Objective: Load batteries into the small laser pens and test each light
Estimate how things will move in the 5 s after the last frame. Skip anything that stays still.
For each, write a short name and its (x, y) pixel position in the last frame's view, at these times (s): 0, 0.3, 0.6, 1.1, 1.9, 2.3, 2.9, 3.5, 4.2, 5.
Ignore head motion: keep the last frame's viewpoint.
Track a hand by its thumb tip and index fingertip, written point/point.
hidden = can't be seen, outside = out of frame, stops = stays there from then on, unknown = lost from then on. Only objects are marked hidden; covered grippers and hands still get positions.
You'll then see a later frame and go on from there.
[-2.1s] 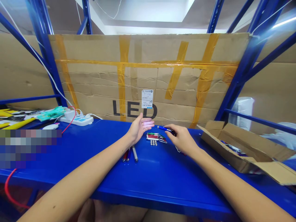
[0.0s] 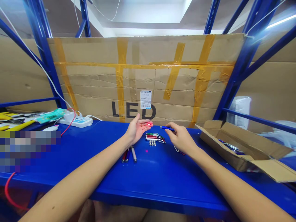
blue laser pen: (167, 128) (167, 128) (167, 127) (167, 127) (161, 131) (160, 130) (154, 127) (152, 132) stops
left hand: (139, 113)/(151, 120) (139, 113)/(150, 120) (139, 113)/(150, 120) (140, 113)/(151, 120) (161, 133)/(160, 131) (156, 130)/(156, 130) (150, 129)/(150, 128) (147, 131)/(149, 132) (150, 132)/(151, 133) (131, 146)/(133, 146)
right hand: (166, 129)/(164, 129) (166, 129)/(164, 130) (167, 129)/(165, 129) (166, 128)/(164, 128) (163, 132)/(158, 130) (165, 131)/(167, 129) (162, 128)/(161, 131) (160, 133)/(159, 136) (162, 134)/(160, 136) (135, 160)/(132, 160)

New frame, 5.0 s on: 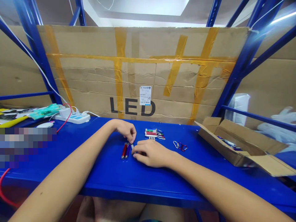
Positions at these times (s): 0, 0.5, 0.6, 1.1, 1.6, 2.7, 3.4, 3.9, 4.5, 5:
silver laser pen: (133, 148) (151, 151) (157, 144) (168, 134) (166, 135) (163, 140) (163, 138) (164, 137) (163, 140) (162, 139)
small metal pen end cap: (131, 144) (139, 146) (144, 148) (147, 151) stops
silver button battery: (150, 138) (150, 138) (150, 138) (150, 138) (150, 138) (147, 138) (162, 132) (161, 132) hidden hidden
silver button battery: (150, 140) (150, 140) (150, 140) (150, 140) (150, 140) (150, 140) (150, 140) (150, 140) (148, 141) (159, 132)
left hand: (131, 142)/(132, 143) (139, 145)/(140, 146) (143, 148)/(144, 149) (149, 136)/(151, 138) (150, 139)/(150, 141) (145, 139)/(145, 139) (161, 133)/(163, 135) (159, 131)/(162, 133) (146, 141)/(147, 144) (156, 134)/(158, 134)
right hand: (135, 156)/(132, 157) (156, 157)/(154, 154) (163, 150)/(157, 143) (169, 138)/(163, 131) (168, 140)/(161, 133) (163, 144)/(162, 145) (163, 142)/(162, 143) (165, 139)/(161, 140) (162, 144)/(165, 146) (162, 143)/(165, 145)

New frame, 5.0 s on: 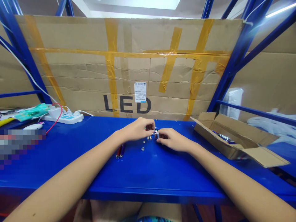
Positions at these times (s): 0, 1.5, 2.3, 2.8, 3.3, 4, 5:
silver laser pen: (158, 136) (158, 137) (159, 135) (158, 135) (159, 131) (158, 129) (160, 130)
small metal pen end cap: (143, 149) (143, 149) (143, 149) (147, 149) (151, 135) (154, 128) (155, 130)
silver button battery: (144, 142) (152, 132) hidden hidden hidden hidden hidden
left hand: (152, 131)/(154, 132) (150, 134)/(150, 135) (144, 144)/(143, 144) (146, 150)/(147, 147) (149, 137)/(150, 137) (154, 129)/(155, 129) (157, 131)/(157, 132)
right hand: (157, 140)/(161, 142) (158, 141)/(160, 143) (161, 138)/(162, 141) (161, 137)/(159, 140) (159, 135)/(155, 134) (159, 129)/(155, 130) (160, 132)/(159, 131)

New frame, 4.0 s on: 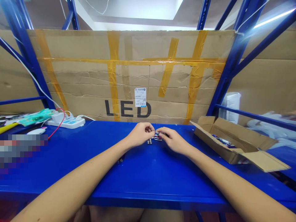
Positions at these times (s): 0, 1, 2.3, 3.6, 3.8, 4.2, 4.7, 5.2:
silver laser pen: (158, 133) (160, 134) (161, 138) (160, 137) (161, 137) (151, 123) (144, 125) (156, 131)
silver carabiner clip: hidden hidden hidden (173, 146) (173, 146) (173, 146) (167, 144) (163, 134)
left hand: (154, 134)/(155, 133) (157, 136)/(157, 136) (160, 139)/(161, 142) (158, 137)/(160, 139) (159, 136)/(160, 138) (147, 121)/(143, 122) (146, 119)/(147, 118) (159, 133)/(160, 136)
right hand: (159, 133)/(155, 134) (159, 136)/(159, 135) (159, 136)/(161, 143) (161, 137)/(165, 139) (161, 136)/(164, 139) (167, 131)/(172, 135) (171, 145)/(170, 146) (161, 131)/(164, 134)

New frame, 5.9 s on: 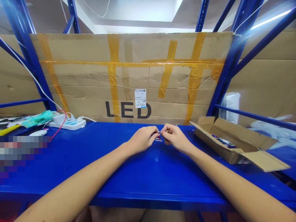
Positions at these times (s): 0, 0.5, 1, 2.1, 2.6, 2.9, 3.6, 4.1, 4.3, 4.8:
silver laser pen: (157, 133) (157, 132) (154, 131) (155, 129) (158, 131) (157, 133) (163, 129) stops
left hand: (159, 134)/(158, 136) (159, 134)/(160, 134) (157, 132)/(157, 132) (155, 129)/(153, 128) (139, 110)/(151, 119) (134, 109)/(150, 116) (137, 111)/(150, 118) stops
right hand: (159, 132)/(164, 134) (164, 131)/(165, 134) (162, 132)/(162, 136) (161, 133)/(159, 127) (160, 133)/(161, 138) (159, 134)/(161, 140) (161, 130)/(165, 136) stops

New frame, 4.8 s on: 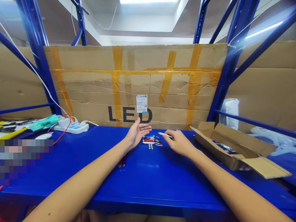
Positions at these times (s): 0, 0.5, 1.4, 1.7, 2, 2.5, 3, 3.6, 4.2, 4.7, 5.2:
silver laser pen: (164, 134) (164, 134) (165, 134) (165, 133) (165, 133) (165, 134) (165, 134) (158, 134) (148, 130) (148, 135) (149, 135)
silver carabiner clip: hidden hidden hidden hidden hidden hidden hidden hidden (155, 130) (157, 136) (157, 137)
left hand: (139, 117)/(150, 125) (139, 117)/(150, 125) (140, 118)/(150, 125) (140, 117)/(150, 125) (140, 117)/(150, 125) (140, 117)/(151, 125) (142, 118)/(151, 125) (154, 135)/(155, 134) (144, 131)/(145, 131) (144, 132)/(147, 134) (144, 133)/(147, 135)
right hand: (163, 134)/(166, 141) (163, 134)/(165, 141) (164, 134)/(163, 138) (164, 133)/(163, 138) (163, 133)/(163, 138) (163, 134)/(162, 138) (163, 134)/(163, 138) (161, 137)/(159, 132) (157, 131)/(154, 131) (160, 135)/(155, 136) (160, 137)/(155, 137)

